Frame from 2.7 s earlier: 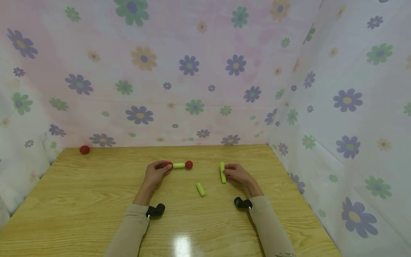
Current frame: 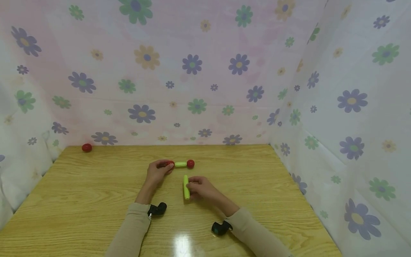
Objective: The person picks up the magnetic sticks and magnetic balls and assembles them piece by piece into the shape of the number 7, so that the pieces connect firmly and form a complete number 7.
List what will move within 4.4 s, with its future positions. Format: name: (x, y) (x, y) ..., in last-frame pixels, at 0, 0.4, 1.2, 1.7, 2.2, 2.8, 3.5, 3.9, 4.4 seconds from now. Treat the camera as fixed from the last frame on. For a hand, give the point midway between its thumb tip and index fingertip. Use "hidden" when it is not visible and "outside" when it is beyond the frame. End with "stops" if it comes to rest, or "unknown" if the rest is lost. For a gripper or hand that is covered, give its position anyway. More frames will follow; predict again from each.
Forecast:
long yellow-green magnetic stick: (186, 187) (187, 186) (192, 179) stops
right hand: (190, 185) (191, 184) (196, 177) (195, 177) unknown

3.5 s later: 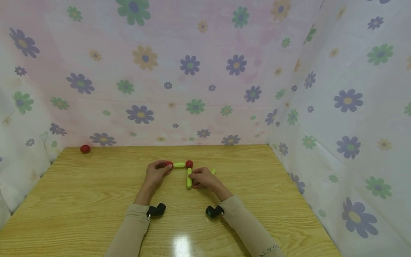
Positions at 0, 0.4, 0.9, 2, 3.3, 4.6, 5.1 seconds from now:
right hand: (193, 175) (193, 175) (193, 175) (191, 177) (196, 177) (222, 171) (218, 172)

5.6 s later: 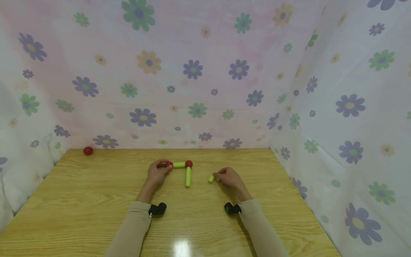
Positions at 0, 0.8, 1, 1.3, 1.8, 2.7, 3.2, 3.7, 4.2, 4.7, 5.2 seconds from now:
right hand: (219, 176) (218, 175) (217, 175) (216, 178) (217, 178) (217, 177) (217, 178) (217, 178) (217, 180) (216, 183) (215, 185)

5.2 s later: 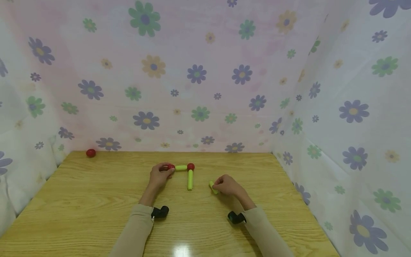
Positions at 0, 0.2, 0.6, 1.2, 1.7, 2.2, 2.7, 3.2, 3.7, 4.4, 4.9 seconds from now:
short yellow-green magnetic stick: (213, 187) (212, 187) (206, 188) (199, 193) (192, 196) (191, 197) (190, 196) (189, 196) (190, 196) (189, 193) (188, 192)
right hand: (217, 189) (216, 189) (210, 188) (203, 191) (196, 196) (194, 198) (193, 196) (193, 195) (193, 194) (191, 192) (191, 191)

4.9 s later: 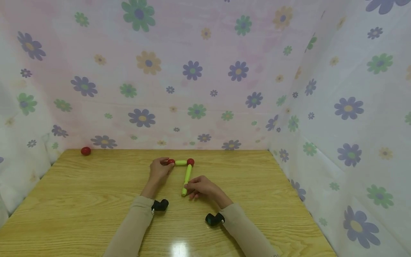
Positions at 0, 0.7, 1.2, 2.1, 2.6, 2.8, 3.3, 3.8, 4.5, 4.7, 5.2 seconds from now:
red magnetic ball: (85, 151) (85, 151) (85, 151) (85, 151) (85, 151) (85, 151) (85, 151) (86, 152) (94, 151) (98, 151) (100, 152)
left hand: (174, 161) (163, 162) (146, 157) (100, 158) (92, 157) (88, 155) (84, 153) (83, 155) (88, 153) (92, 152) (106, 152)

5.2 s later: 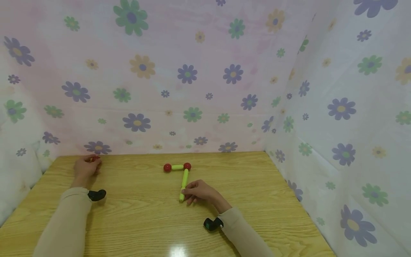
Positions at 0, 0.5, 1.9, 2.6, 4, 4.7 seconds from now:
red magnetic ball: (94, 158) (96, 161) (159, 191) (174, 202) (177, 204) (178, 205)
left hand: (100, 158) (104, 160) (166, 192) (180, 202) (183, 206) (184, 207)

